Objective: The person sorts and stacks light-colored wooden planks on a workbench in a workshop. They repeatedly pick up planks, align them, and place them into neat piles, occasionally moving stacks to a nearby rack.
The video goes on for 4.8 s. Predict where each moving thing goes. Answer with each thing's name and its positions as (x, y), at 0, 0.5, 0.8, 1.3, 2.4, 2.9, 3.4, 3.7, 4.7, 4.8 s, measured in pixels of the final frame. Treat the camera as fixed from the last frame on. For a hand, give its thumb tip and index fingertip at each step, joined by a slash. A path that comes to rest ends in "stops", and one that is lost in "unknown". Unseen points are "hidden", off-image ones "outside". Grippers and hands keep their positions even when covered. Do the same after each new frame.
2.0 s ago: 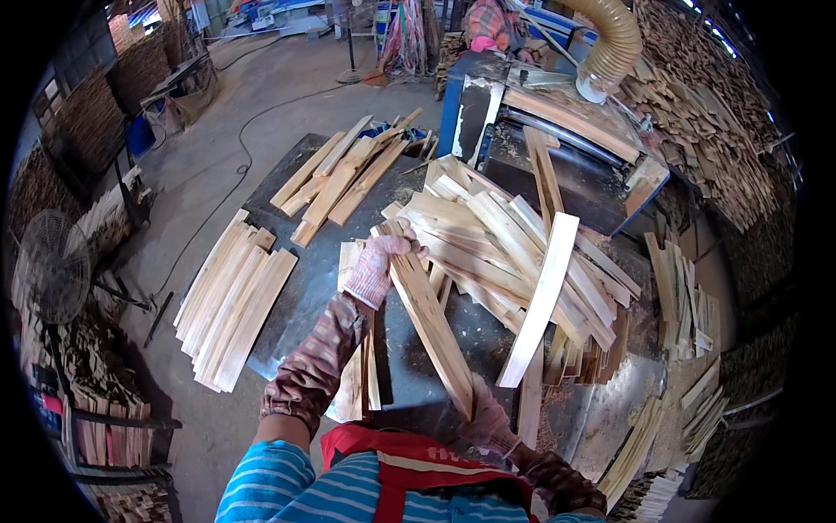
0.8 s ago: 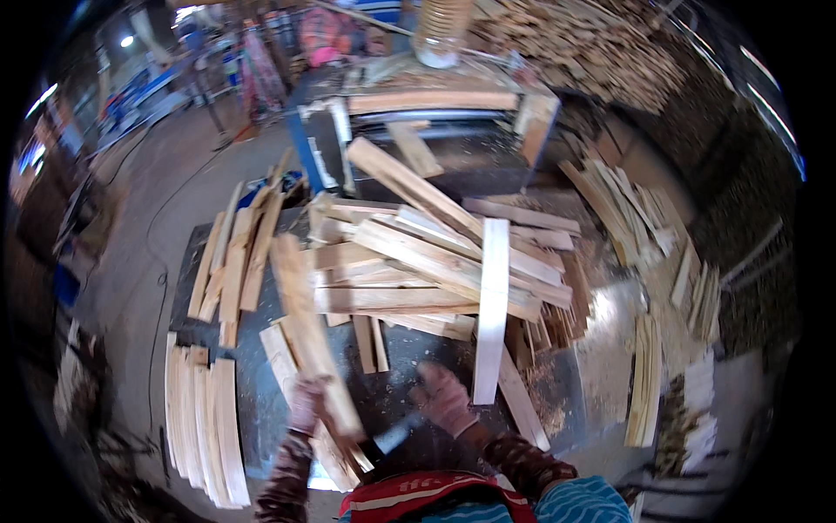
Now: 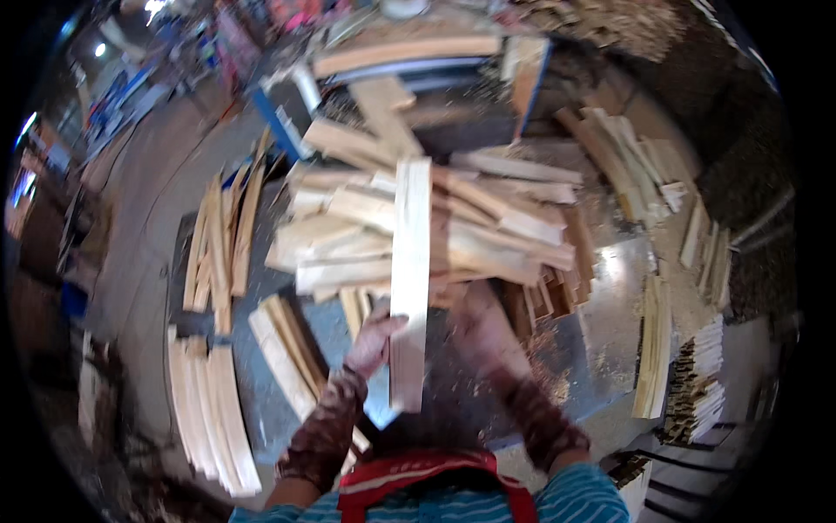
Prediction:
wide white plank: (410, 281) (252, 331) (255, 372) (291, 403) (278, 446) stops
split plank with dark bark streak: hidden hidden (422, 312) (378, 336) (383, 324) (370, 348) (374, 349) (361, 339) (218, 171) (203, 147)
left hand: (406, 320)/(413, 305) (287, 321)/(290, 307) (271, 349)/(274, 343) (300, 401)/(305, 400) (379, 353)/(373, 339) (380, 435)/(385, 423) (384, 432)/(392, 420) (372, 414)/(383, 406) (241, 214)/(264, 215) (232, 166)/(254, 169)
right hand: (442, 307)/(459, 279) (463, 270)/(479, 240) (442, 390)/(453, 376) (415, 392)/(412, 396) (413, 409)/(412, 396) (395, 408)/(387, 399) (402, 405)/(392, 397) (398, 397)/(397, 401) (435, 387)/(428, 384) (420, 388)/(414, 384)

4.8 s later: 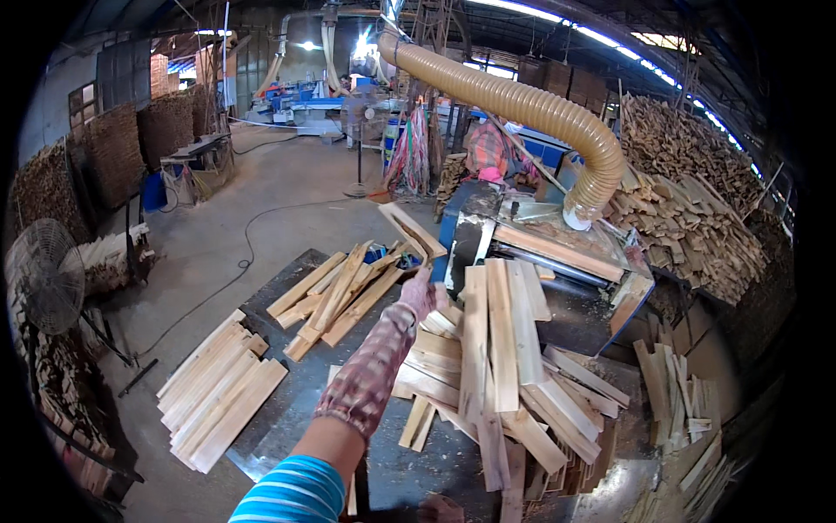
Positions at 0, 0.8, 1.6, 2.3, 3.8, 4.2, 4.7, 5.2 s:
pale plank with small knot: (525, 322) (526, 342) (468, 374) (349, 431) hidden hidden hidden hidden
stack of light wooden planks: (356, 444) (356, 444) (356, 444) (360, 439) (371, 456) (369, 460) (374, 464) (379, 462)
light wooden plank: (503, 333) (503, 333) (503, 333) (503, 333) (503, 333) (503, 333) (459, 401) (453, 402)
cream wooden plank: (474, 340) (474, 340) (474, 340) (474, 340) (474, 340) (474, 340) (474, 340) (485, 416)
left hand: (426, 267)/(439, 281) (344, 465)/(332, 452) (447, 432)/(447, 427) (346, 474)/(331, 462) (376, 454)/(371, 461) (363, 493)/(354, 491) (363, 478)/(341, 454) (387, 460)/(391, 452)
right hand: (432, 499)/(427, 496) (510, 410)/(532, 405) (470, 414)/(498, 403) (473, 465)/(502, 434) (362, 475)/(361, 474) (378, 517)/(391, 510) (423, 465)/(440, 461) (478, 482)/(510, 465)

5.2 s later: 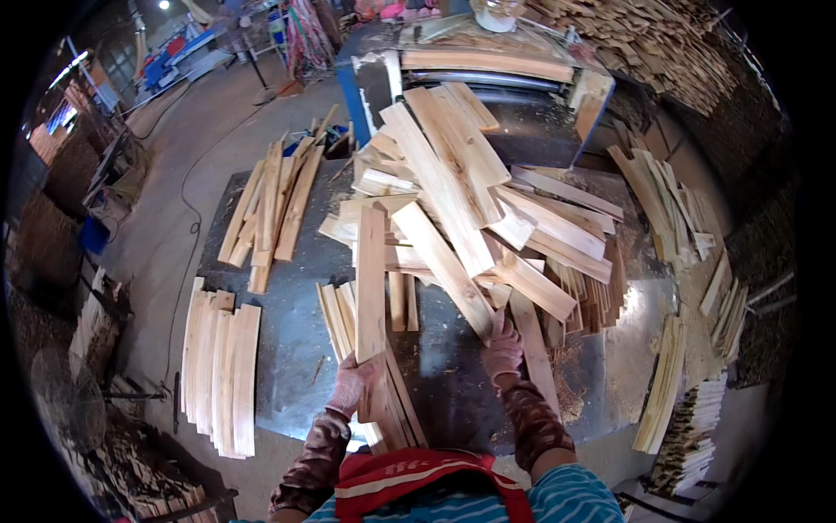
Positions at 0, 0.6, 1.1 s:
long pale plank: (439, 187) (439, 187) (413, 198)
left hand: (374, 363)/(375, 350) (358, 400)/(351, 392) (390, 334)/(375, 311)
right hand: (480, 340)/(503, 309) (427, 367)/(447, 340) (419, 309)/(435, 276)

